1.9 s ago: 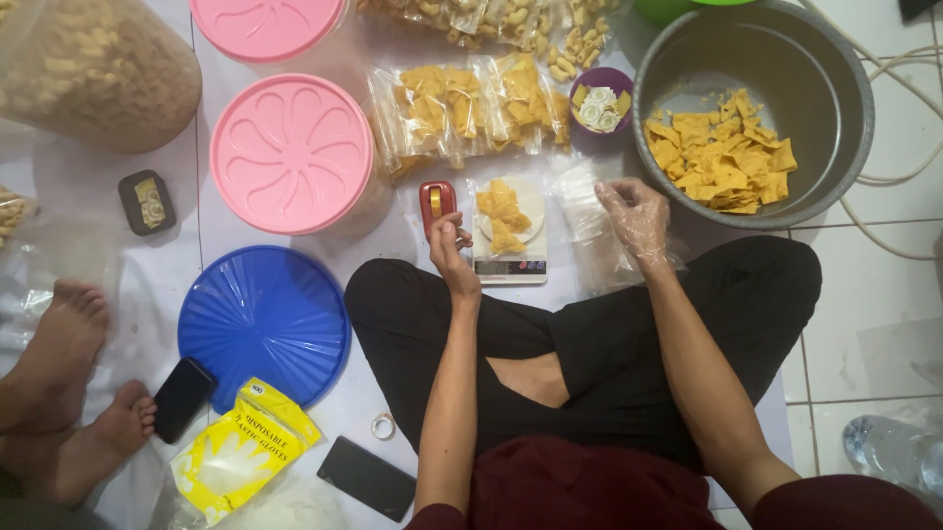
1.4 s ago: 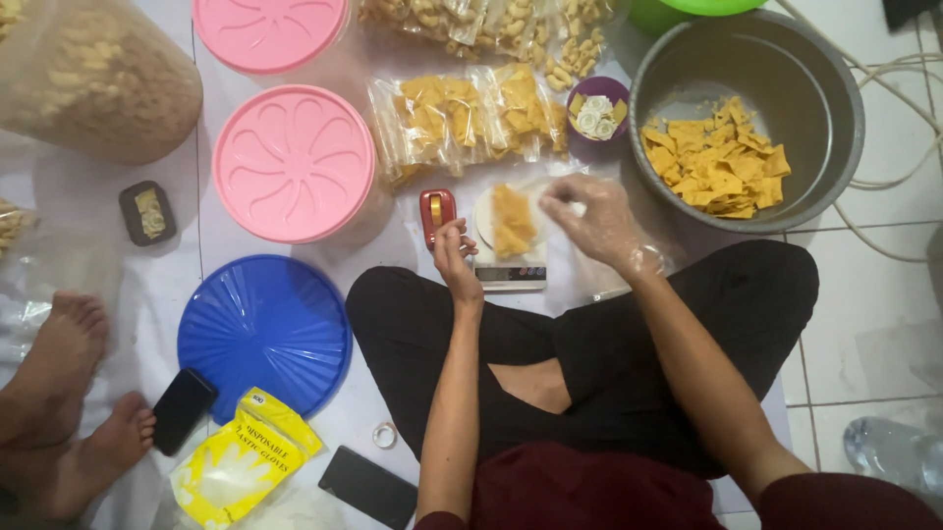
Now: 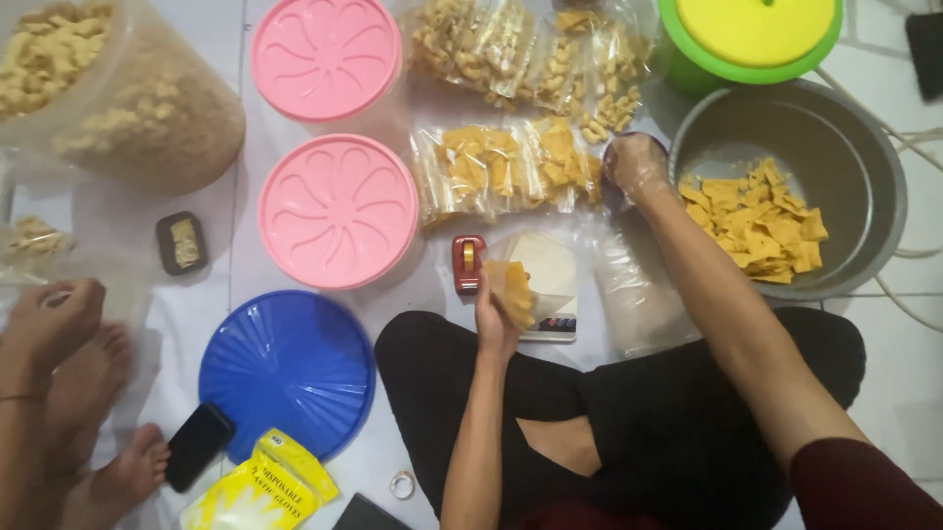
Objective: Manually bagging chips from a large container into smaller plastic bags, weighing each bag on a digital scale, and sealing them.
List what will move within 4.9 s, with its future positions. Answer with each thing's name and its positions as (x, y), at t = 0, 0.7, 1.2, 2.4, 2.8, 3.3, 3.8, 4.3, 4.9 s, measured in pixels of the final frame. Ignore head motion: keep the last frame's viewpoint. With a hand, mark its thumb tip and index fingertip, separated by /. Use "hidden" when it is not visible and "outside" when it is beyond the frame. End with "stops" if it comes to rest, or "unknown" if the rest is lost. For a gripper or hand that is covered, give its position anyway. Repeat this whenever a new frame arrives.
small clear bag of yellow chips: (514, 289) (516, 285) (521, 291) (563, 334) (569, 344) (564, 331) (559, 313) (562, 317) (565, 324)
small round paper label: hidden (592, 228) hidden (584, 360) (597, 372) hidden hidden hidden hidden
left hand: (478, 269)/(504, 264) (476, 271)/(504, 266) (483, 273)/(504, 263) (556, 298)/(546, 293) (548, 295)/(551, 282) (500, 295)/(536, 292) (547, 306)/(541, 286) (547, 305)/(544, 303) (557, 310)/(559, 301)
right hand: (607, 164)/(610, 167) (604, 228)/(609, 229) (562, 274)/(548, 276) (588, 299)/(576, 293) (586, 296)/(576, 277) (605, 279)/(580, 287) (589, 306)/(588, 285) (588, 307)/(589, 290) (584, 312)/(580, 306)

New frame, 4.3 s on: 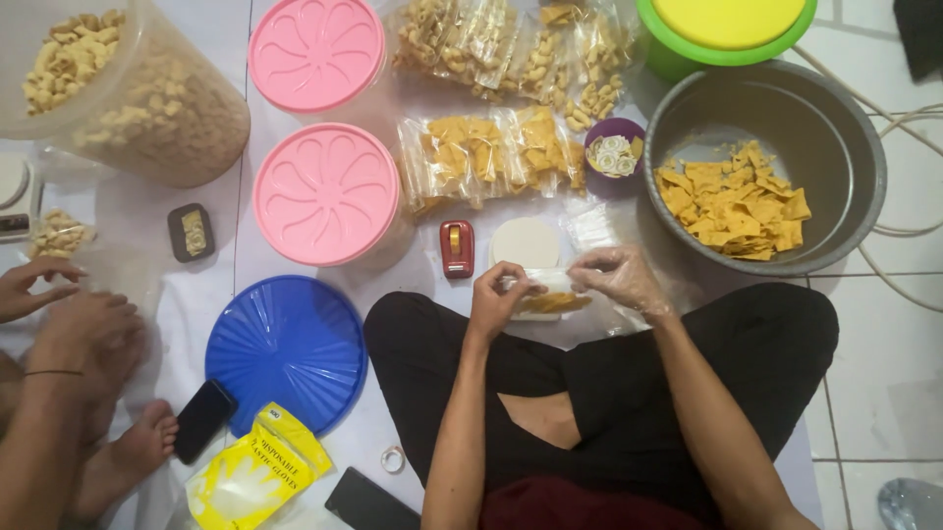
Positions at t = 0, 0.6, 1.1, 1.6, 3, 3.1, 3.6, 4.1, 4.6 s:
small clear bag of yellow chips: (553, 296) (554, 301) (556, 307) (554, 312) (551, 313) (553, 313) (516, 280) (517, 281) (521, 287)
left hand: (534, 282)/(531, 281) (542, 285)/(543, 276) (547, 286)/(543, 277) (538, 284)/(538, 267) (527, 273)/(516, 259) (473, 253)/(463, 250) (459, 259)/(461, 264) stops
right hand: (572, 281)/(574, 266) (567, 286)/(563, 280) (564, 285)/(564, 269) (566, 284)/(563, 277) (555, 288)/(549, 283) (552, 288)/(545, 284) (494, 257)/(492, 253) (475, 246)/(471, 245) (484, 260)/(472, 258)

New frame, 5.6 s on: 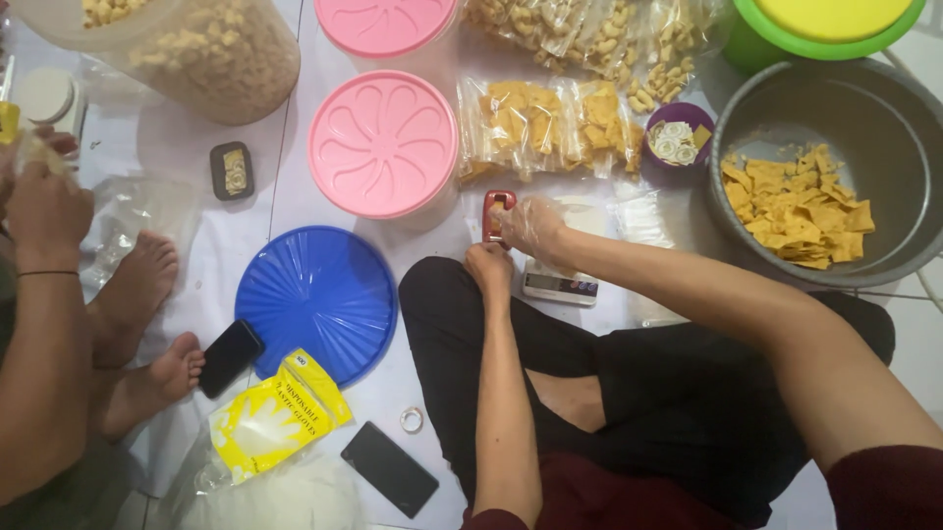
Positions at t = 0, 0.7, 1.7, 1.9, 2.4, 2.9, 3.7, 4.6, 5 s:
small clear bag of yellow chips: (548, 265) hidden hidden hidden hidden (585, 238) (626, 247) (626, 277) (618, 294)
left hand: (492, 247)/(504, 248) (499, 247)/(510, 253) (499, 246)/(506, 246) (499, 246)/(506, 247) (494, 251)/(503, 251) (500, 253)/(498, 252) (632, 247)/(614, 237) (629, 279)/(605, 261) (615, 275)/(608, 262)
right hand: (519, 229)/(505, 220) (518, 235)/(528, 236) (525, 228)/(512, 212) (521, 233)/(513, 224) (534, 238)/(532, 242) (614, 224)/(604, 209) (639, 248)/(632, 232) (627, 265)/(622, 259) (620, 274)/(616, 269)

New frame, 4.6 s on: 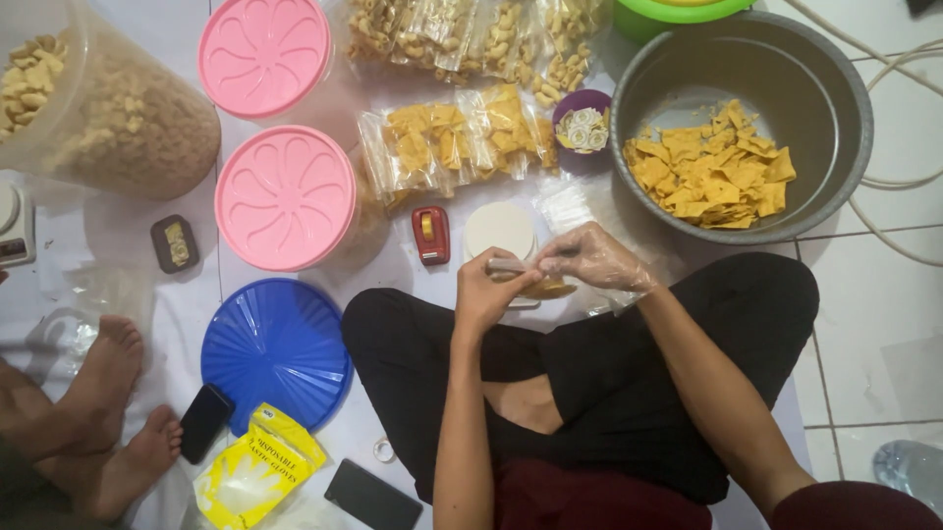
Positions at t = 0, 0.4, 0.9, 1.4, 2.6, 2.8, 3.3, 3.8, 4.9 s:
small clear bag of yellow chips: (542, 281) (541, 298) (533, 301) (523, 294) (503, 253) (503, 253) (503, 253) (502, 255) (518, 269)
small round paper label: hidden (553, 312) (547, 314) (541, 304) (528, 259) (528, 259) (528, 259) (519, 267) hidden
left hand: (546, 282)/(524, 268) (537, 279)/(529, 268) (521, 275)/(520, 272) (498, 270)/(502, 264) (427, 256)/(437, 248) (428, 257)/(437, 248) (437, 255)/(441, 243) (474, 230)/(482, 226) (491, 251)/(487, 230)
right hand: (540, 270)/(536, 264) (539, 278)/(536, 274) (529, 284)/(523, 278) (526, 270)/(519, 262) (576, 222)/(574, 208) (576, 222)/(573, 207) (543, 204)/(543, 187) (533, 228)/(529, 225) (548, 242)/(548, 224)

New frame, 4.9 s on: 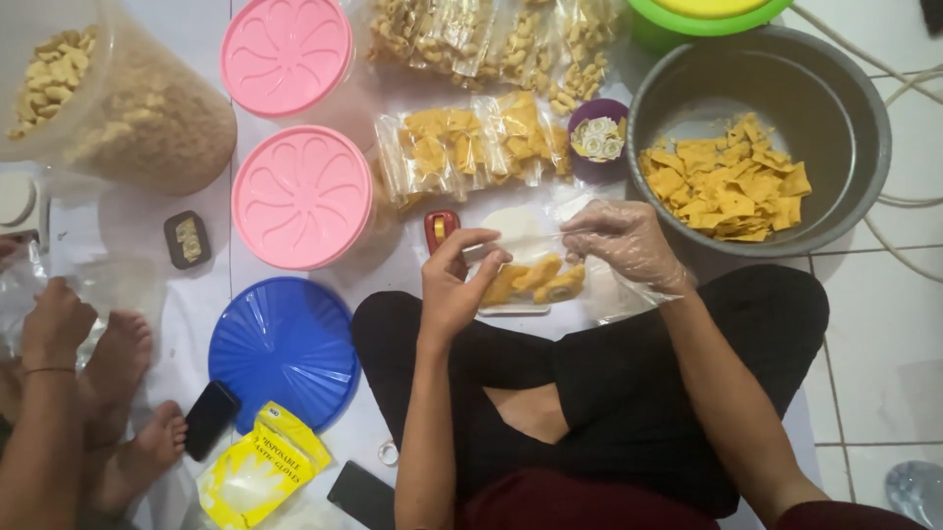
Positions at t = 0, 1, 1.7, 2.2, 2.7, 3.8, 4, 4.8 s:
small clear bag of yellow chips: (530, 274) (547, 278) (549, 279) (537, 288) (532, 292) (481, 133) (497, 116) (501, 130)
left hand: (505, 255)/(501, 234) (514, 267)/(534, 257) (529, 265)/(536, 252) (531, 277)/(536, 274) (524, 276)/(535, 271) (463, 154)/(451, 135) (477, 136)/(467, 126) (434, 207)/(427, 193)
right hand: (561, 248)/(561, 230) (567, 256)/(562, 245) (560, 259)/(557, 255) (548, 293)/(544, 276) (537, 277)/(543, 276) (489, 125)/(489, 138) (497, 109)/(501, 120) (519, 126)/(525, 120)

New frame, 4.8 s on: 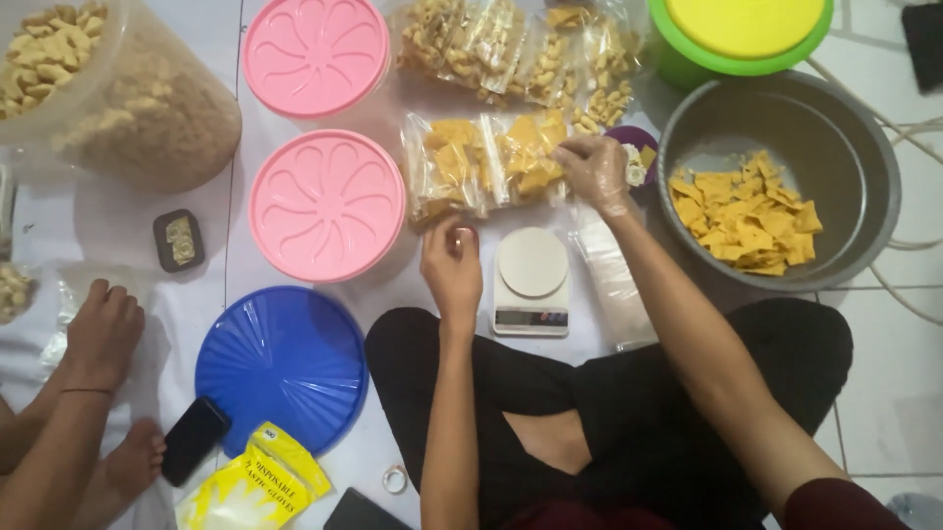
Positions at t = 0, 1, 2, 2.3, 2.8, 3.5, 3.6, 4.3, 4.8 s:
small clear bag of yellow chips: (528, 153) (543, 171) stops
empty clear plastic bag: hidden hidden (653, 365) (637, 365) (586, 381) (659, 332) (657, 324) (688, 367) (697, 354)
left hand: (469, 234)/(461, 219) (472, 291)/(462, 278) (621, 348)/(613, 351) (620, 346)/(596, 335) (639, 376)/(634, 367) (626, 331)/(621, 346) (629, 328)/(625, 345) (678, 348)/(675, 355) (709, 396)/(709, 418)
right hand: (553, 153)/(558, 147) (649, 280)/(652, 268) (656, 359)/(690, 304) (656, 345)/(670, 309) (617, 359)/(626, 352) (702, 332)/(712, 332) (704, 328)/(717, 324) (672, 351)/(654, 317) (668, 287)/(678, 268)

